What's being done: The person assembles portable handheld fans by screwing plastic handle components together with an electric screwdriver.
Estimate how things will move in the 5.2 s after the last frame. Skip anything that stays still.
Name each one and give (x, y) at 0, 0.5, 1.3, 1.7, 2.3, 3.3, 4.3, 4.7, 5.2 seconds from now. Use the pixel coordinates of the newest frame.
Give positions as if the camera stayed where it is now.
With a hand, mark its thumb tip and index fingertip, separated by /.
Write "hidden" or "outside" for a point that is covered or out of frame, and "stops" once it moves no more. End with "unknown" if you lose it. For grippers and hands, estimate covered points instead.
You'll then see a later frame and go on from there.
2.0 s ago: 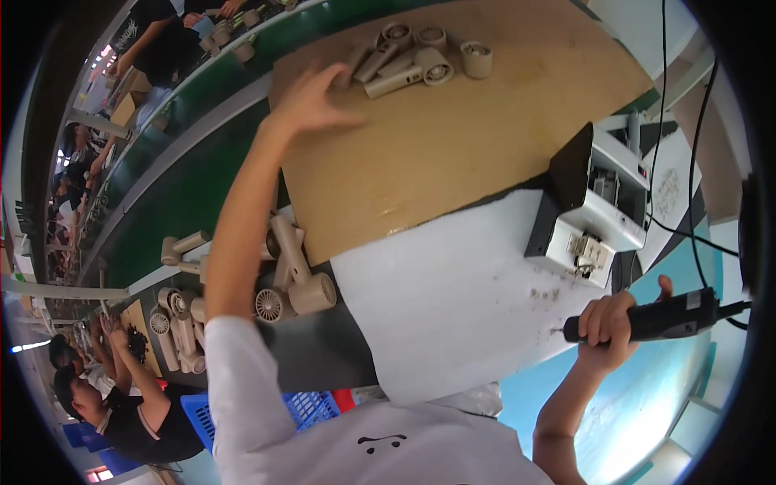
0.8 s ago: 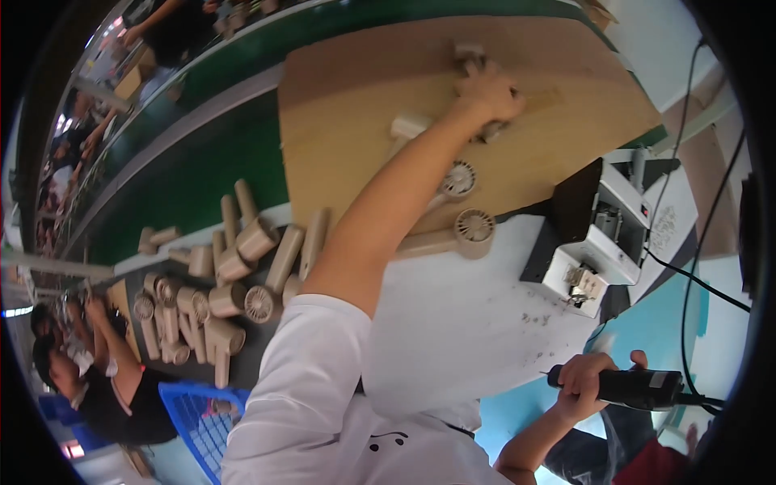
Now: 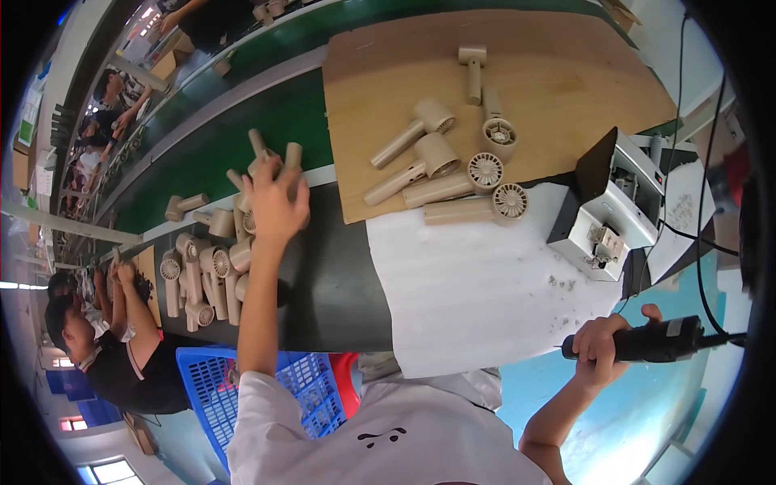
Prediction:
black electric screwdriver: (640, 342) (638, 349) (686, 260) (677, 236) (614, 323) (608, 315) (628, 327) (613, 320) (611, 315)
beige handheld fan: (418, 166) (418, 166) (350, 195) (427, 263) (453, 287) (458, 291) (467, 289) (465, 292) (471, 290)
beige handheld fan: (473, 67) (477, 65) (490, 142) stops
left hand: (308, 185)/(306, 169) (486, 99)/(478, 78) (346, 202)/(333, 182) (457, 278)/(451, 253) (496, 310)/(497, 288) (493, 315)/(499, 295) (502, 310)/(502, 289) stops
right hand: (604, 332)/(647, 303) (600, 340)/(641, 310) (662, 228)/(689, 223) (645, 212)/(667, 210) (630, 314)/(656, 290) (629, 301)/(659, 279) (653, 312)/(685, 296) (621, 307)/(664, 275) (620, 305)/(664, 272)

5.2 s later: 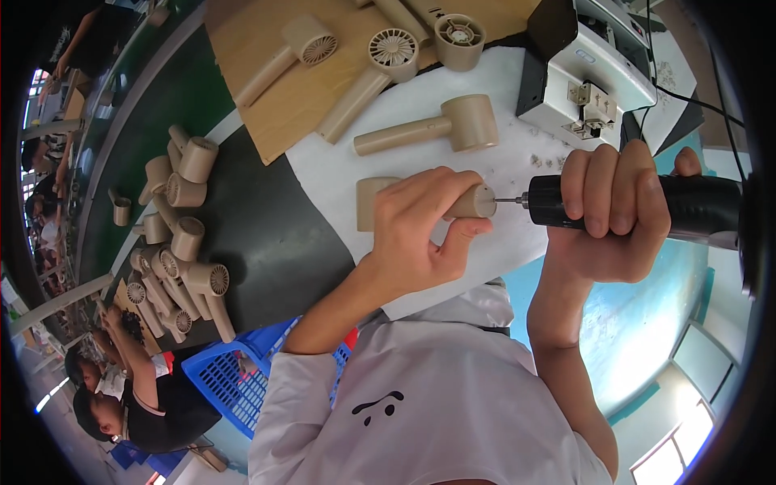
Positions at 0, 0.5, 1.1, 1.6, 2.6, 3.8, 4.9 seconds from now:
black electric screwdriver: (637, 204) (686, 141) (656, 139) (635, 219) (670, 128) (671, 108) (676, 113)
beige handheld fan: (415, 202) (278, 197) stops
beige handheld fan: (440, 127) (440, 127) (414, 170) (425, 198) (417, 196) stops
left hand: (484, 218)/(477, 189) (372, 170)/(362, 137) (452, 184)/(425, 140) (494, 220)/(478, 182) (489, 214)/(466, 183) stops
right hand: (648, 188)/(697, 140) (664, 97)/(696, 96) (628, 112)/(655, 105) (667, 208)/(699, 187) (636, 90)/(659, 95) (639, 70)/(648, 97) (646, 70)/(662, 95)

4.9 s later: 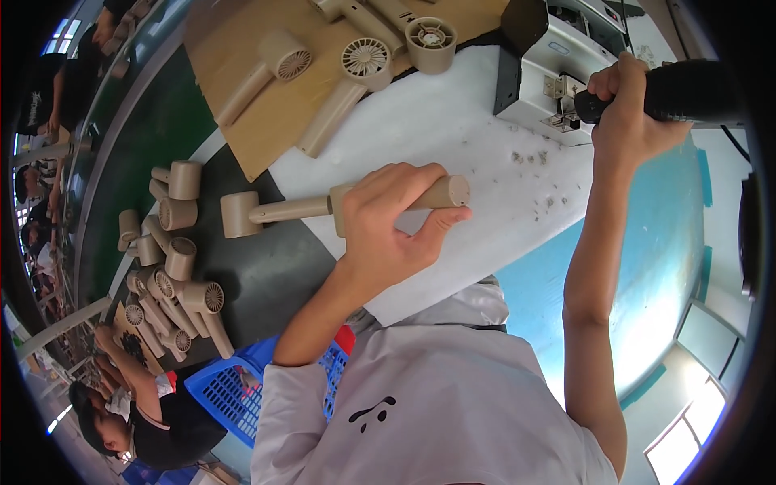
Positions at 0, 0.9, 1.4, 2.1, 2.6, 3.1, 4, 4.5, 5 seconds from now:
black electric screwdriver: (657, 93) (617, 172) (675, 130) (653, 83) (636, 205) (632, 214) (668, 97) (644, 155) (619, 196)
beige handheld fan: (394, 201) (388, 209) (301, 189) (262, 244) stops
beige handheld fan: (352, 86) (352, 86) (352, 86) (337, 144) (402, 204) (405, 210) (392, 209) stops
left hand: (468, 210)/(443, 180) (470, 210)/(442, 181) (326, 173)/(299, 164) (340, 124)/(350, 105) (481, 219)/(459, 187) (485, 222)/(461, 190) (465, 213)/(440, 189) (469, 213)/(446, 190) (473, 215)/(455, 193)
right hand: (622, 52)/(641, 76) (623, 144)/(654, 111) (645, 90)/(678, 88) (612, 55)/(630, 75) (667, 189)/(699, 154) (664, 196)/(704, 157) (623, 54)/(643, 72) (631, 119)/(661, 96) (619, 176)/(667, 125)

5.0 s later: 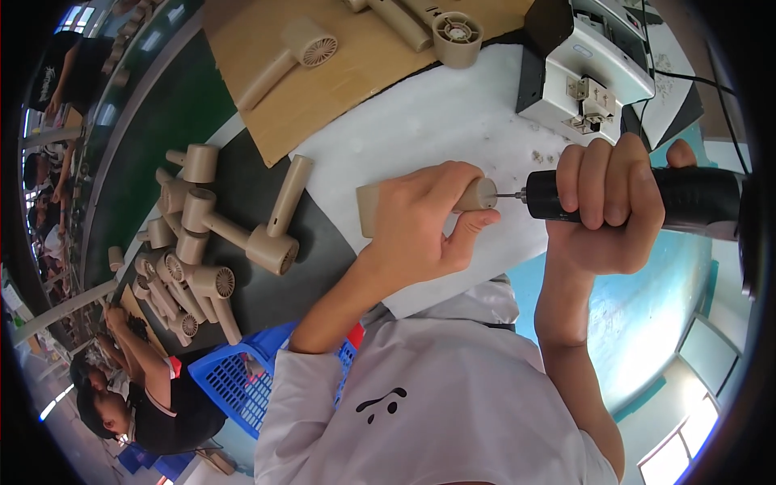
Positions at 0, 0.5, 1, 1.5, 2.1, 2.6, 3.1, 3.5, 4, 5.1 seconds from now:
black electric screwdriver: (637, 198) (694, 118) (670, 92) (653, 214) (653, 195) (678, 96) (666, 192) (645, 189) (694, 134) (671, 89)
beige handheld fan: (418, 202) (341, 179) (245, 154) stops
beige handheld fan: (293, 56) (292, 55) (339, 74) (436, 194) (446, 191) (446, 177) (444, 188) (436, 190) (283, 160) (283, 160)
beige handheld fan: (388, 15) (388, 15) (388, 15) (388, 15) (388, 15) (388, 15) (388, 15) (388, 15) (388, 15) (464, 123)
left hand: (494, 210)/(477, 187) (266, 88)/(246, 83) (365, 82)/(349, 58) (493, 208)/(482, 181) (497, 207)/(492, 180) (487, 188)/(471, 166) (495, 195)/(481, 169) (492, 200)/(478, 176) (359, 66)/(361, 45) (491, 134)/(482, 108)
right hand: (638, 178)/(683, 133) (658, 74)/(686, 77) (635, 67)/(647, 83) (679, 200)/(717, 170) (673, 170)/(706, 146) (641, 57)/(652, 87) (668, 156)/(698, 138) (649, 168)/(693, 143) (660, 88)/(683, 93) (628, 54)/(647, 62)

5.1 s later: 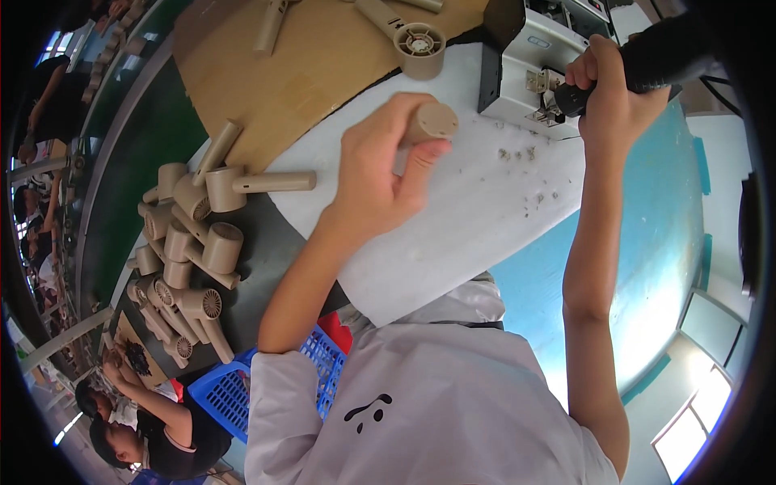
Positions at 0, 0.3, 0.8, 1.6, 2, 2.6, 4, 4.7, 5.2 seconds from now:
black electric screwdriver: (637, 68) (633, 173) (616, 184) (634, 69) (631, 154) (634, 158) (619, 166) (655, 74) (631, 82)
beige handheld fan: (412, 133) (407, 179) (413, 185) (405, 171) (408, 183) (410, 184) (401, 191) (314, 178) (314, 178)
beige handheld fan: (409, 40) (409, 40) (409, 40) (409, 40) (409, 40) (409, 40) (409, 40) (395, 48) (437, 168)
left hand: (446, 139)/(435, 114) (471, 188)/(463, 160) (473, 193)/(473, 170) (463, 176)/(452, 151) (471, 183)/(463, 160) (475, 187)/(466, 162) (468, 192)/(460, 170) outside/(378, 10) (508, 174)/(492, 144)
right hand: (587, 38)/(608, 43) (660, 145)/(690, 127) (638, 168)/(680, 139) (592, 43)/(609, 62) (636, 117)/(661, 94) (647, 126)/(668, 110) (620, 142)/(659, 114) (601, 41)/(627, 45) (599, 58)/(618, 46)

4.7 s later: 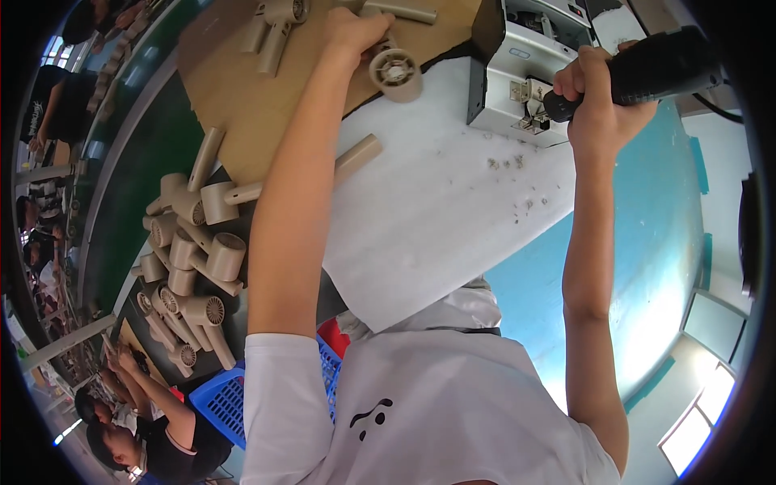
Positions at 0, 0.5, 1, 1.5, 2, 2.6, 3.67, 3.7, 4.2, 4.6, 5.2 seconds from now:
black electric screwdriver: (633, 75) (609, 86) (602, 180) (638, 113) (619, 85) (614, 76) (645, 113) (644, 104) (613, 106) (604, 165) (638, 162)
beige handheld fan: (343, 166) (343, 166) (343, 166) (343, 166) (343, 166) (343, 166) (343, 166) (343, 166) (343, 166) (343, 166) (280, 211)
beige handheld fan: (390, 64) (426, 176) (412, 198) (407, 189) (410, 189) (410, 190) (408, 191) (407, 189) (401, 191) (403, 195) (360, 170)
left hand: (387, 16)/(373, 28) (494, 181)/(477, 153) (488, 209)/(471, 186) (475, 210)/(461, 182) (475, 203)/(465, 182) (479, 206)/(464, 180) (476, 197)/(461, 175) (473, 196)/(459, 174) (468, 192)/(453, 172) (472, 199)/(456, 178) (379, 182)/(352, 150)
right hand: (579, 49)/(605, 50) (577, 65)/(596, 52) (623, 167)/(658, 129) (618, 71)/(634, 72) (576, 60)/(593, 73) (569, 54)/(588, 50) (615, 74)/(638, 75) (608, 69)/(631, 74) (584, 84)/(602, 71) (619, 139)/(644, 114) (618, 143)/(641, 117)

